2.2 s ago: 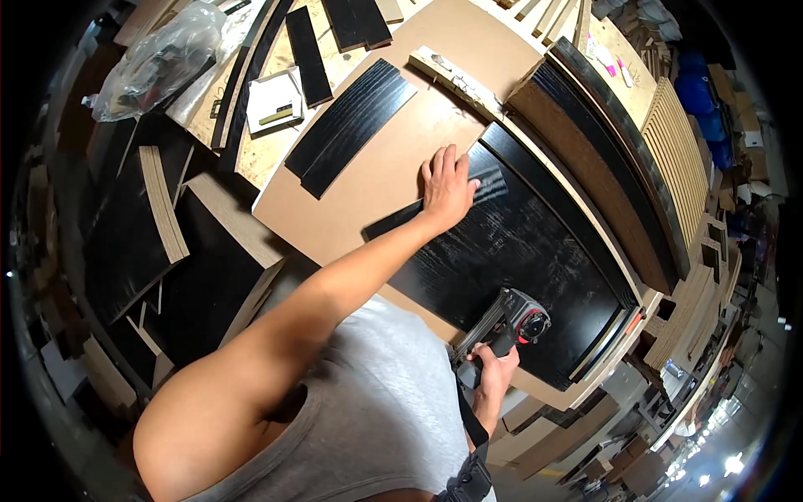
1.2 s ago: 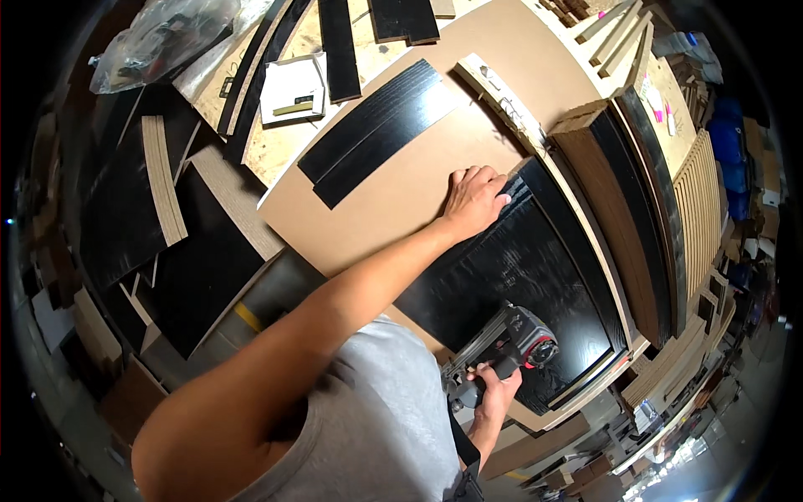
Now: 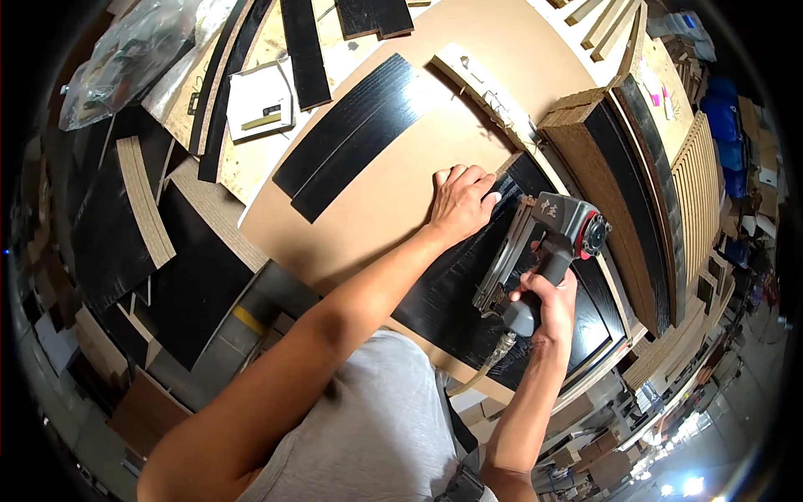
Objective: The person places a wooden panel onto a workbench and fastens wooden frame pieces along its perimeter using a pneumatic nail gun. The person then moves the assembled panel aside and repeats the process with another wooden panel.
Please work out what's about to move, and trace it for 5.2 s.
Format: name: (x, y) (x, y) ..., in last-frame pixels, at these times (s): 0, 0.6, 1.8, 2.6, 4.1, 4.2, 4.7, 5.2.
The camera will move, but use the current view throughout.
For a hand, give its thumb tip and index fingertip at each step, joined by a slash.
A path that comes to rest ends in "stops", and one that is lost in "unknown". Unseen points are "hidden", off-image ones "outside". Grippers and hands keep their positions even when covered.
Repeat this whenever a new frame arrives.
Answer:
pneumatic nail gun: (550, 245) (542, 232) (476, 348) (487, 300) (459, 325) (448, 325) (439, 326) (468, 352)
short black frame strip: (469, 241) (465, 242) (447, 236) (450, 238) (451, 240) (448, 239) (452, 237) (454, 234)
left hand: (496, 197)/(494, 179) (497, 196)/(495, 179) (407, 283)/(403, 269) (405, 279)/(404, 271) (408, 278)/(405, 271) (408, 278)/(405, 271) (406, 278)/(403, 270) (401, 270)/(397, 263)
right hand: (528, 276)/(534, 248) (522, 266)/(525, 241) (450, 375)/(457, 363) (465, 337)/(471, 311) (439, 363)/(442, 340) (430, 364)/(435, 341) (423, 363)/(427, 343) (449, 382)/(457, 365)

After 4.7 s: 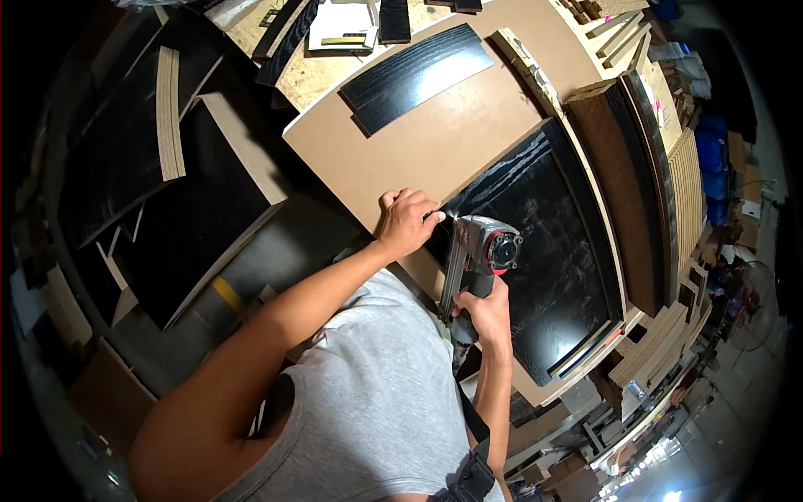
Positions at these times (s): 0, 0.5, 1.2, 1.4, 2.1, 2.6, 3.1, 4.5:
pneumatic nail gun: (478, 256) (499, 293) (556, 400) (558, 393) (565, 374) stops
long black frame strip: (660, 178) (660, 178) (660, 178) (660, 178) (651, 193) (638, 192) (519, 306) (470, 295)
left hand: (441, 216)/(437, 210) (436, 210)/(431, 203) (404, 177)/(391, 177) (399, 175)/(387, 178) (645, 202)/(665, 183) (641, 193)/(657, 184) (495, 302)/(517, 282) (393, 206)/(385, 196)
right hand: (459, 296)/(463, 276) (478, 327)/(485, 310) (539, 400)/(542, 398) (545, 396)/(550, 396) (554, 374)/(561, 383) (541, 386)/(549, 390) (534, 394)/(533, 392) (536, 372)/(534, 372)

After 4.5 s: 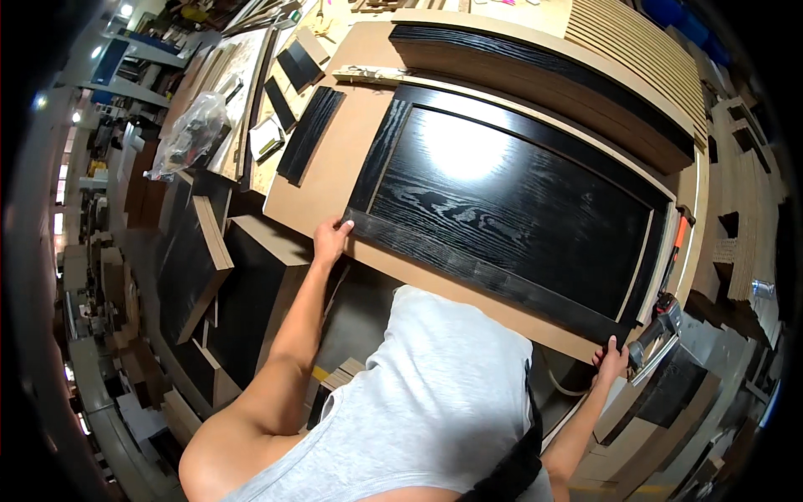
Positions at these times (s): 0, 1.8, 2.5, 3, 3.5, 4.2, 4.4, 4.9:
pneumatic nail gun: (657, 326) (657, 326) (657, 326) (660, 323) (656, 370) (628, 362) (630, 361) (590, 338)
long black frame strip: (477, 275) (516, 285) (516, 290) (510, 288) (502, 284) (493, 280) (493, 276) (474, 270)
left hand: (350, 222)/(347, 220) (343, 207)/(332, 213) (552, 319)/(573, 294) (559, 326)/(576, 301) (562, 328)/(579, 301) (563, 327)/(580, 302) (562, 324)/(579, 297) (531, 310)/(549, 281)
right hand: (615, 336)/(620, 340) (605, 325)/(616, 334) (601, 331)/(611, 339) (634, 330)/(660, 335) (638, 381)/(643, 369) (609, 385)/(614, 368) (608, 385)/(612, 366) (575, 369)/(577, 348)

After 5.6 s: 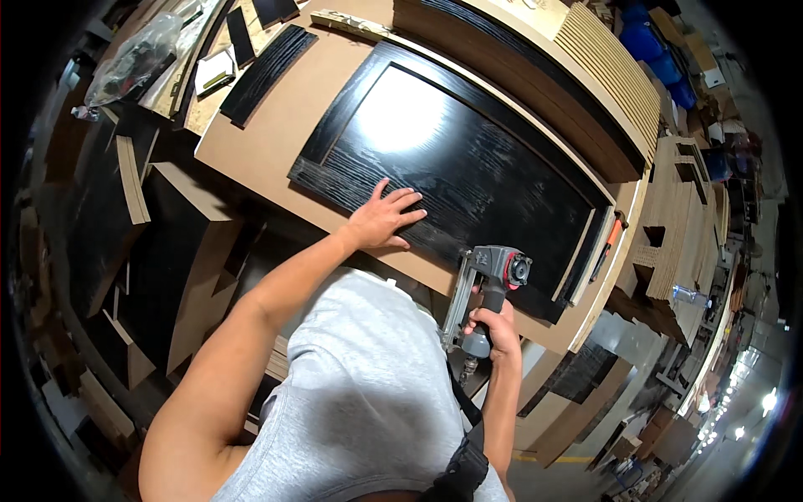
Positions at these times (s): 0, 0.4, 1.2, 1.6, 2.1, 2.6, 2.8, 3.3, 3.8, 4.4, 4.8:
pneumatic nail gun: (489, 281) (477, 272) (398, 220) (392, 219) (330, 174) (322, 172) (338, 184) (540, 287) (581, 315) (592, 303) (592, 303)
short black frame strip: (340, 107) (340, 107) (340, 107) (340, 107) (340, 107) (340, 107) (340, 107) (340, 107) (340, 107) (339, 99) (375, 99)
long black frame strip: (422, 237) (417, 235) (371, 208) (362, 211) (434, 244) (465, 256) (400, 233) (400, 233) (400, 233) (398, 254) (404, 240)
left hand: (407, 246)/(424, 213) (410, 246)/(427, 214) (362, 220)/(373, 184) (322, 186)/(310, 158) (312, 182)/(311, 175) (311, 183)/(310, 177) (310, 183)/(308, 178) (293, 178)/(288, 173) (281, 170)/(273, 174) (279, 166)/(272, 170) (298, 148)/(285, 137)
right hand: (475, 313)/(475, 292) (461, 305)/(464, 286) (395, 264)/(396, 243) (390, 262)/(392, 239) (339, 217)/(337, 198) (328, 216)/(329, 200) (347, 227)/(345, 209) (517, 305)/(527, 295) (564, 337)/(581, 323) (554, 309)/(562, 311) (546, 301)/(543, 312)

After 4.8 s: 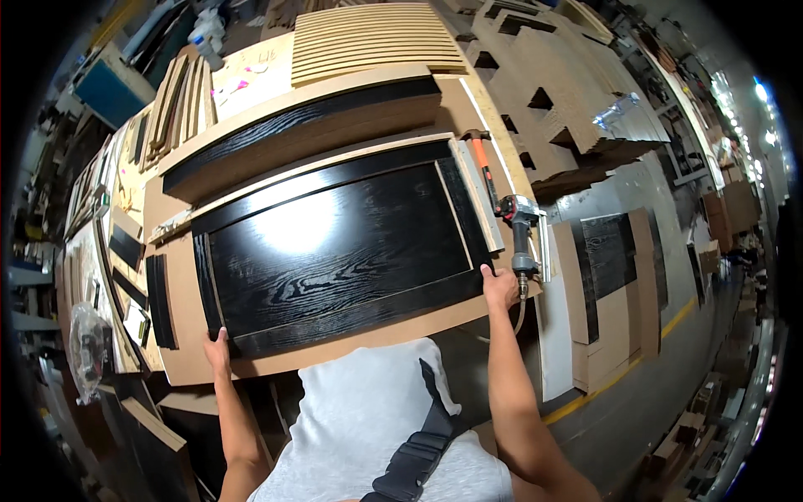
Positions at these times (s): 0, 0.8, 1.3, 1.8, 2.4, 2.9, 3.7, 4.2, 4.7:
large black wooden panel: (336, 248) (336, 286) (334, 285) (331, 307) (325, 316) (323, 327) (323, 327) (321, 348) (314, 305)
short black frame strip: (205, 282) (189, 298) (186, 307) (182, 320) (187, 306) (193, 313) (186, 330) (179, 380) hidden
long black frame strip: (358, 318) (349, 351) (345, 349) (338, 362) (318, 364) (302, 372) (309, 374) (299, 377) hidden
left hand: (222, 330)/(211, 328) (227, 356)/(216, 329) (225, 364)/(220, 343) (215, 372)/(212, 349) (200, 299)/(187, 294) (198, 294)/(186, 286) (247, 380)/(251, 362) (214, 386)/(218, 375) (157, 312)/(166, 309)
right hand: (484, 268)/(494, 275) (453, 365)/(473, 370) (450, 369)/(474, 372) (434, 397)/(456, 400) (422, 403)/(441, 408) (417, 413)/(429, 422) (413, 420)/(430, 424) (406, 457)/(424, 447) outside/(468, 480)

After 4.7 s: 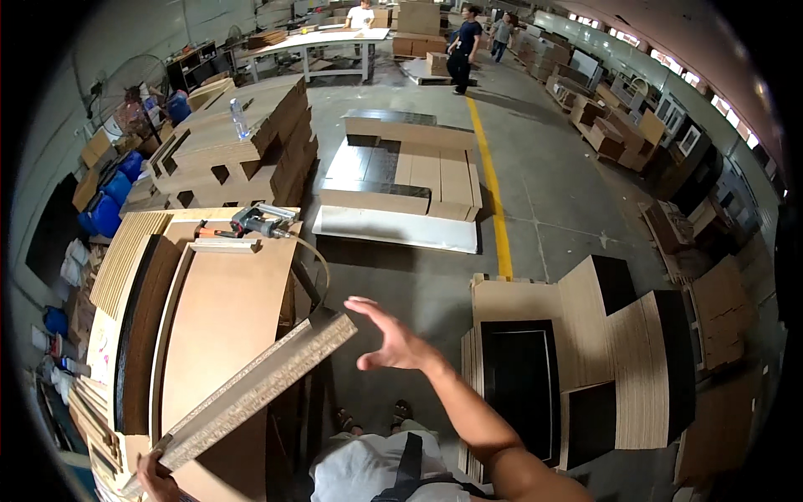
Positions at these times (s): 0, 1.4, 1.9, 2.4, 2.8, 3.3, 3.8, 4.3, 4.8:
large black wooden panel: (245, 395) (263, 367) (380, 387) (495, 409) (532, 406) (514, 402) (498, 400) (508, 405) (508, 398)
left hand: (160, 471)/(157, 457) (215, 347)/(228, 331) (278, 331)/(299, 324) (397, 339)/(414, 342) (459, 359)/(461, 375) (463, 355)/(457, 368) (462, 363)/(445, 368) (478, 352)/(471, 360) (476, 338)/(458, 322)
right hand: (359, 369)/(350, 303) (304, 382)/(328, 338) (489, 429)/(507, 395) (586, 488)/(589, 487) outside (556, 481)/(543, 486) (528, 493)/outside (486, 489)/(472, 482) (480, 485)/(466, 501)

